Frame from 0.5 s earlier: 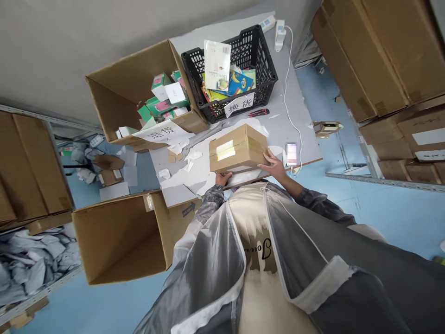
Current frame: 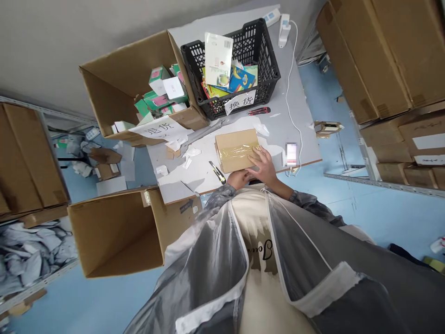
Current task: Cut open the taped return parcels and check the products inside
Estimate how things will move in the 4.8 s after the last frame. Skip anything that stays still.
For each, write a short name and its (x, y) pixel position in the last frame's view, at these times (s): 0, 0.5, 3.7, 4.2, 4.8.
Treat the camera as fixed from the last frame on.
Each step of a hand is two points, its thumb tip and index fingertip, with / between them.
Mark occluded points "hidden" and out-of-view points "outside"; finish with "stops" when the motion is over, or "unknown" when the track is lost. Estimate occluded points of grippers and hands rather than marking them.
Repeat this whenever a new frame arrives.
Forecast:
black and yellow utility knife: (218, 173) (218, 173) hidden (213, 175) (251, 144)
left hand: (252, 173)/(251, 175) (244, 171)/(234, 149) unknown
right hand: (245, 168)/(245, 157) (253, 152)/(252, 143) (262, 151)/(268, 151) (260, 152)/(266, 154) (257, 153)/(261, 153)

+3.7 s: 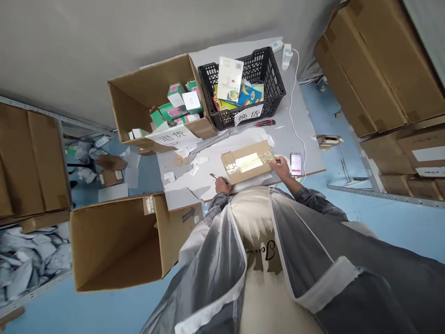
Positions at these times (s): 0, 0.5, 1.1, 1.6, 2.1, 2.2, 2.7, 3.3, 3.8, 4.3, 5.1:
black and yellow utility knife: hidden (222, 181) (264, 149) (260, 153) (218, 177) (215, 180) (204, 185) (205, 184) (207, 183) (209, 182) (212, 188)
right hand: (268, 160)/(274, 161) (267, 161)/(272, 163) (264, 161)/(267, 162) (265, 160)/(268, 161) (271, 157)/(276, 159) (270, 156)/(275, 154) (238, 169)/(237, 150) (241, 165)/(242, 147) stops

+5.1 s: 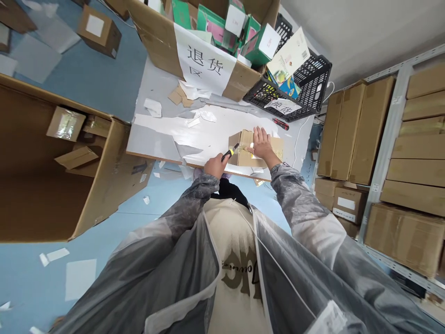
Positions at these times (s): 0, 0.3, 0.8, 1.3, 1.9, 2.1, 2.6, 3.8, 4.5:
black and yellow utility knife: (229, 154) (229, 157) (227, 165) (231, 155) (227, 157) (219, 148) (223, 161) (221, 160) (220, 154)
left hand: (228, 157)/(223, 162) (228, 162)/(222, 164) (225, 167)/(219, 170) (230, 158)/(225, 161) (224, 160)/(220, 163) (218, 152)/(219, 162) (220, 164)/(225, 173) (220, 164)/(223, 172) (219, 158)/(214, 164)
right hand: (242, 146)/(252, 128) (242, 145)/(253, 128) (243, 147)/(253, 126) (246, 168)/(250, 148) (244, 161)/(248, 149) (252, 139)/(261, 138) (259, 151)/(256, 144) (242, 138)/(244, 130) (255, 134)/(252, 137)

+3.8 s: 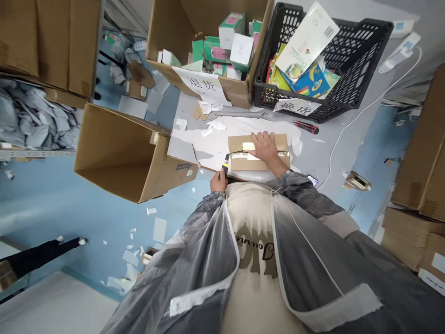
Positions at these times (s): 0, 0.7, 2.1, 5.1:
small taped cardboard parcel: (259, 153) (263, 156) (267, 159) (249, 155)
black and yellow utility knife: (225, 165) (226, 159) (228, 166) (216, 151)
left hand: (222, 169)/(228, 177) (224, 163)/(221, 168) (226, 169)/(223, 170) (224, 161)/(220, 154)
right hand: (241, 146)/(250, 137) (258, 141)/(257, 145) (244, 169)/(254, 159) (279, 164)/(267, 168)

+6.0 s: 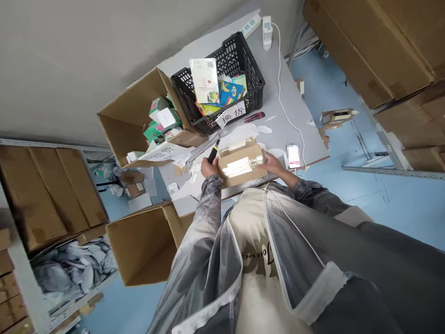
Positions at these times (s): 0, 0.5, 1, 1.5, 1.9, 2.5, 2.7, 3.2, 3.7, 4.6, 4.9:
black and yellow utility knife: (213, 152) (245, 166) (238, 165) (210, 180) (213, 182) (209, 182) (210, 182) (220, 200) (209, 195) (210, 195) (207, 186)
left hand: (216, 157)/(212, 160) (243, 172)/(242, 165) (238, 169)/(240, 162) (212, 181)/(214, 174) (213, 183)/(214, 180) (210, 181)/(214, 179) (212, 181)/(216, 179) (223, 198)/(224, 194) (211, 195)/(214, 191) (212, 195)/(218, 193) (210, 186)/(217, 184)
right hand: (252, 164)/(256, 151) (253, 171)/(253, 162) (258, 168)/(258, 161) (262, 165)/(264, 160) (245, 168)/(249, 150) (237, 169)/(234, 153) (238, 168)/(235, 152) (239, 168)/(236, 151) (237, 160)/(245, 150) (235, 151)/(252, 142) (236, 161)/(234, 144)

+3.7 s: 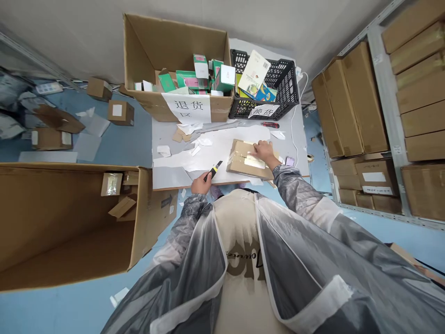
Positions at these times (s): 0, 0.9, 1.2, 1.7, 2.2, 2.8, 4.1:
small taped cardboard parcel: (250, 160) (247, 150) (247, 150) (248, 150) (248, 147) (248, 149) (251, 152)
black and yellow utility knife: (213, 171) (214, 171) (217, 161) (219, 154) (226, 172) (211, 167) (211, 168)
left hand: (210, 174)/(210, 173) (212, 174)/(215, 175) (215, 164)/(218, 166) (218, 156)/(219, 157) (226, 178)/(221, 177) (217, 175)/(207, 170) (238, 156)/(228, 150)
right hand: (246, 151)/(252, 147) (251, 142)/(262, 142) (247, 151)/(250, 136) (240, 157)/(233, 138) (235, 154)/(230, 137) (238, 151)/(233, 139) (250, 129)/(250, 131)

